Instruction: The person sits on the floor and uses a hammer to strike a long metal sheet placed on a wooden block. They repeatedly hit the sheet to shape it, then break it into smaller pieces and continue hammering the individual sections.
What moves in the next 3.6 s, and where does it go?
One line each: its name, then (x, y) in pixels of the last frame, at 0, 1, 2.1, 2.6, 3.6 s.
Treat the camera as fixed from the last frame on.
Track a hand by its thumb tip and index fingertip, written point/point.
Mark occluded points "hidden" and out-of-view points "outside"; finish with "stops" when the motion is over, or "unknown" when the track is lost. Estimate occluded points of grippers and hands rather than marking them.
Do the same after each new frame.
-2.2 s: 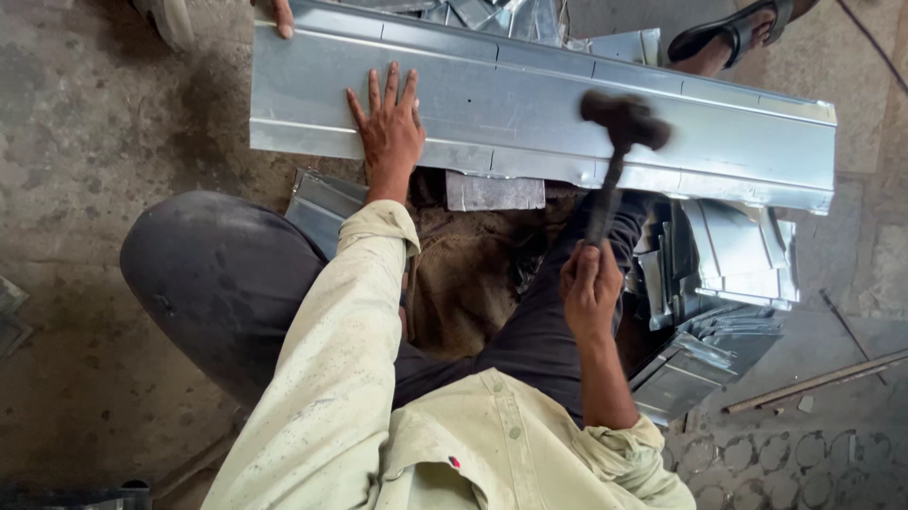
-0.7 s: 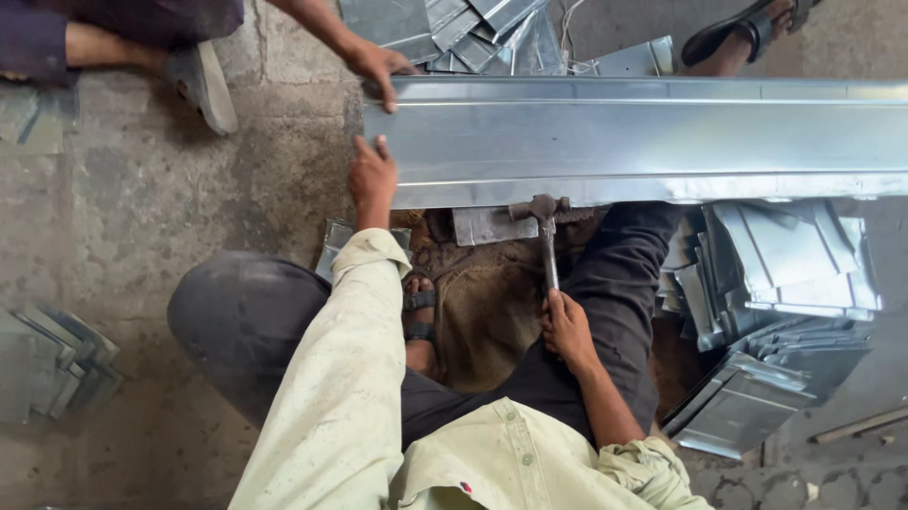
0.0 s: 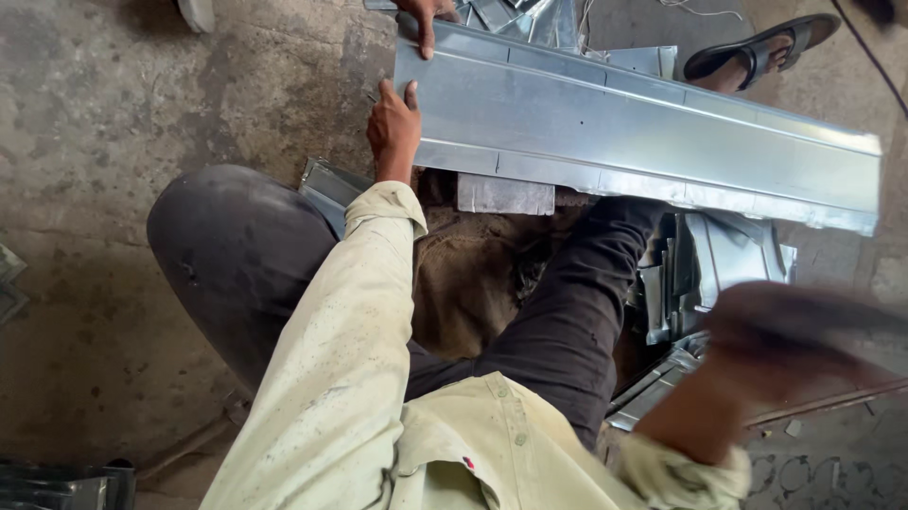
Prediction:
metal hammer: (837, 315) (543, 217) (752, 286) (796, 253) (532, 209)
right hand: (730, 285)/(686, 295) (550, 252)/(541, 268) (638, 277)/(604, 258) (670, 287)/(638, 268) (543, 253)/(540, 271)

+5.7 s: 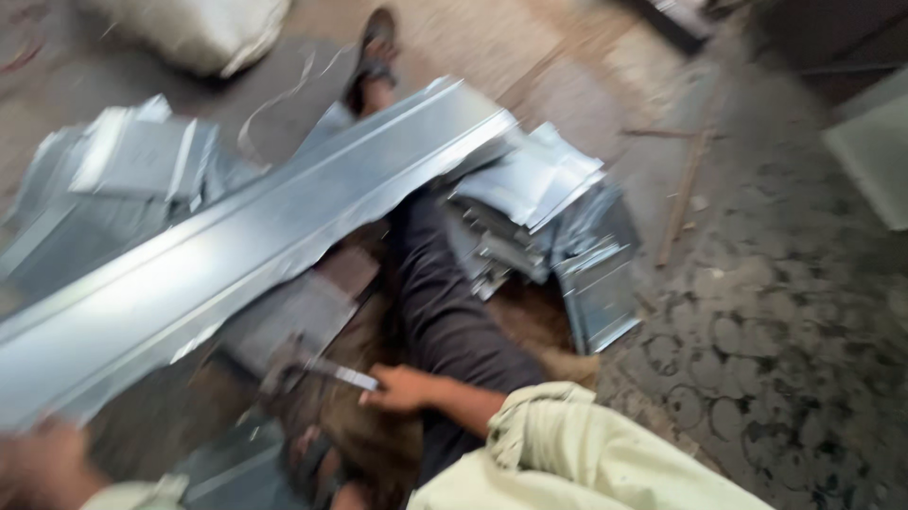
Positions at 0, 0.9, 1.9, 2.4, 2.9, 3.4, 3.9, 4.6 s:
metal hammer: (326, 370) (314, 371) (312, 369) (306, 361) (304, 360) (295, 371) (305, 336) (295, 353)
long galvanized metal sheet: hidden (57, 344) outside stops
right hand: (361, 402)/(372, 386) (352, 399)/(363, 388) (348, 399)/(357, 386) (348, 397)/(361, 386) (346, 393)/(361, 381) (337, 403)/(347, 395) (336, 382)/(347, 364) (330, 377)/(337, 375)

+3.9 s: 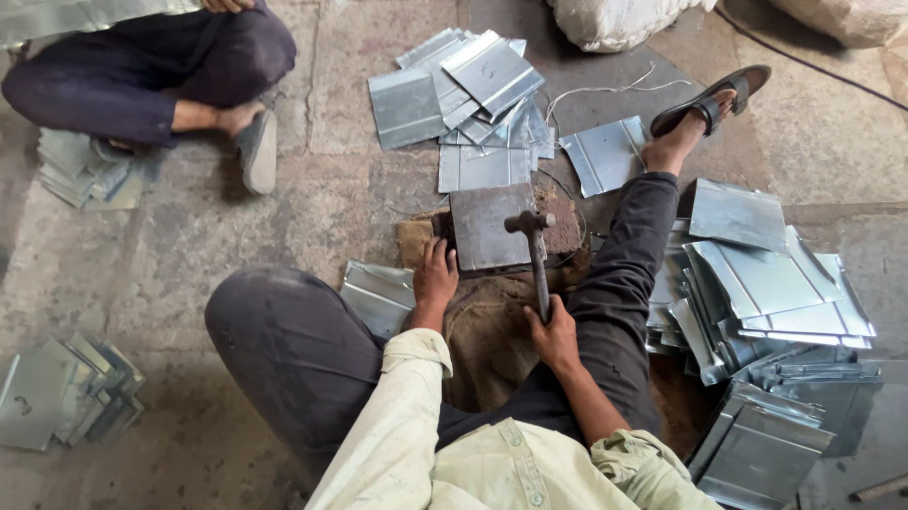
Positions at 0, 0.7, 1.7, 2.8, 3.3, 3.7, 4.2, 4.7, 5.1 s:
metal hammer: (538, 262) (520, 267) (522, 280) (773, 255) (669, 236) (524, 252) (652, 271) (694, 238) (660, 162)
long galvanized metal sheet: (85, 14) (85, 14) (297, 139) (322, 134) (312, 126) (320, 127) (314, 126) (303, 131) (302, 129)
left hand: (453, 252)/(445, 241) (440, 240)/(435, 230) (417, 181)/(408, 162) (445, 183)/(446, 162) (442, 179)/(441, 158) (442, 186)/(441, 164) stops
right hand: (527, 309)/(542, 306) (527, 302)/(527, 306) (528, 307)/(527, 325) (735, 286)/(696, 277) (678, 231)/(645, 252) (538, 268)/(539, 283) (606, 282)/(588, 268) (593, 265)/(577, 256) (626, 239)/(602, 248)

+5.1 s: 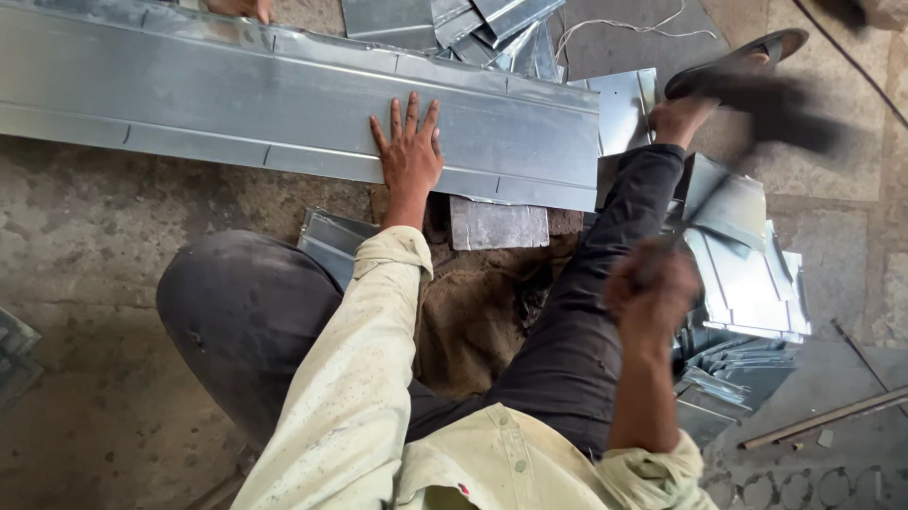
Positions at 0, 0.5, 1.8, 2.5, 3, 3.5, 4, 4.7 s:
metal hammer: (726, 177) (608, 204) (534, 215) (545, 263) (549, 279) outside (672, 192) (858, 297)
long galvanized metal sheet: (284, 102) (288, 109) (278, 95) (289, 71) (385, 130) (349, 118) stops
left hand: (434, 132)/(436, 101) (436, 132)/(436, 102) (431, 123)/(429, 90) (368, 101)/(358, 78) (445, 156)/(430, 126) (472, 164)/(450, 120) stops
right hand: (661, 259)/(627, 259) (594, 269)/(573, 278) (547, 258)/(542, 269) (544, 309)/(540, 313) (548, 311)/(536, 324) (747, 353)/(708, 342) (661, 290)/(634, 298) (781, 319)/(722, 307)

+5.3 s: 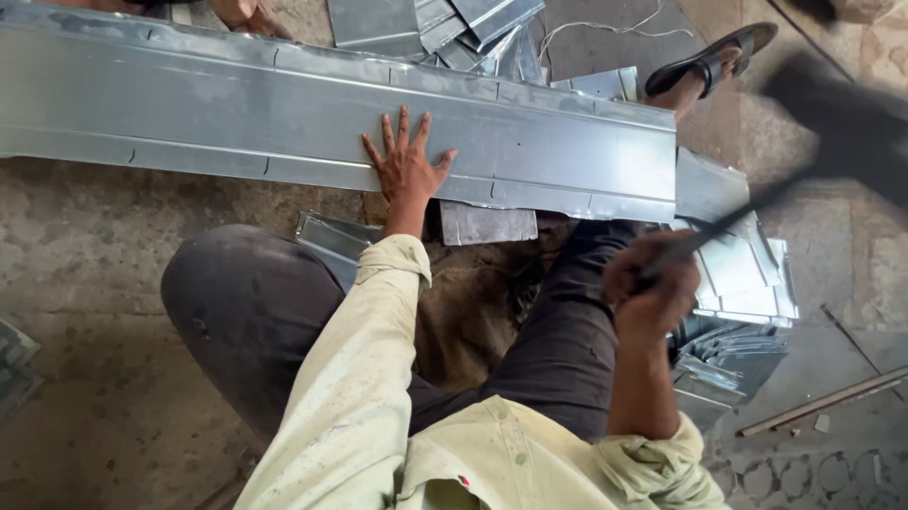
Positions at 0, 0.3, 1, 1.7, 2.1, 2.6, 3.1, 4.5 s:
metal hammer: (759, 203) (516, 229) (613, 195) (515, 226) (530, 240) (534, 261) (635, 226) (696, 184)
long galvanized metal sheet: (335, 118) (328, 108) (330, 113) (328, 117) (337, 132) (413, 132) (437, 126) (437, 135)
left hand: (451, 153)/(425, 112) (451, 150)/(425, 110) (448, 144)/(422, 106) (447, 144)/(423, 108) (444, 148)/(426, 113) (389, 145)/(384, 109) (446, 151)/(441, 118) (443, 151)/(435, 120)
right hand: (670, 269)/(632, 258) (526, 269)/(524, 286) (596, 267)/(573, 277) (533, 259)/(530, 274) (538, 273)/(536, 291) (540, 298)/(528, 306) (625, 294)/(606, 300) (666, 283)/(634, 291)

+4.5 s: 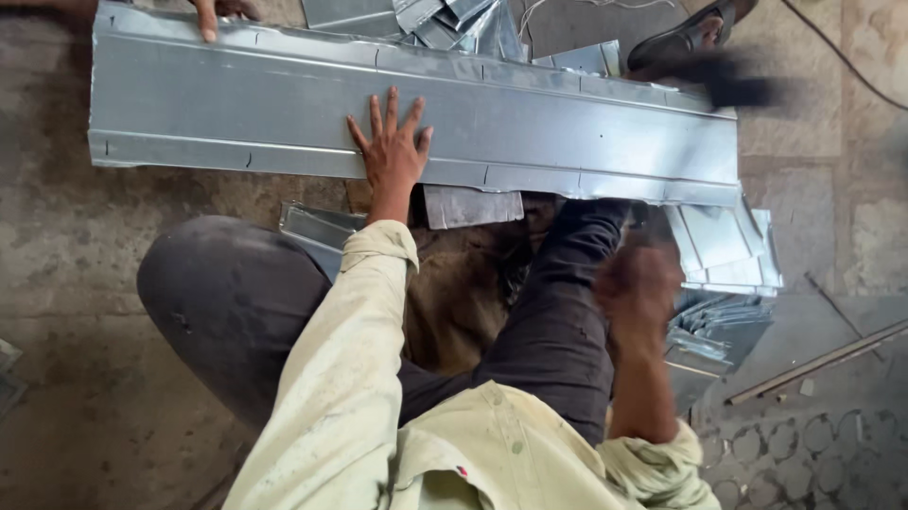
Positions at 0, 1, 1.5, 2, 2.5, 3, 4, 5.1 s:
metal hammer: (681, 156) (512, 207) (506, 223) (522, 223) (520, 220) (514, 246) (514, 246) (521, 225)
long galvanized metal sheet: (423, 119) (426, 112) (426, 115) (431, 117) (428, 113) (454, 114) (529, 138) (527, 134)
left hand: (430, 135)/(420, 104) (429, 125)/(421, 94) (427, 128)/(420, 98) (428, 125)/(419, 95) (428, 127)/(420, 98) (429, 124)/(423, 94) (414, 162)/(409, 123) (427, 152)/(419, 122)
right hand: (654, 256)/(623, 266) (521, 251)/(520, 261) (524, 258)/(528, 265) (527, 259)/(537, 274) (525, 261)/(527, 271) (516, 294)/(515, 297) (514, 281)/(512, 298) (531, 261)/(527, 277)

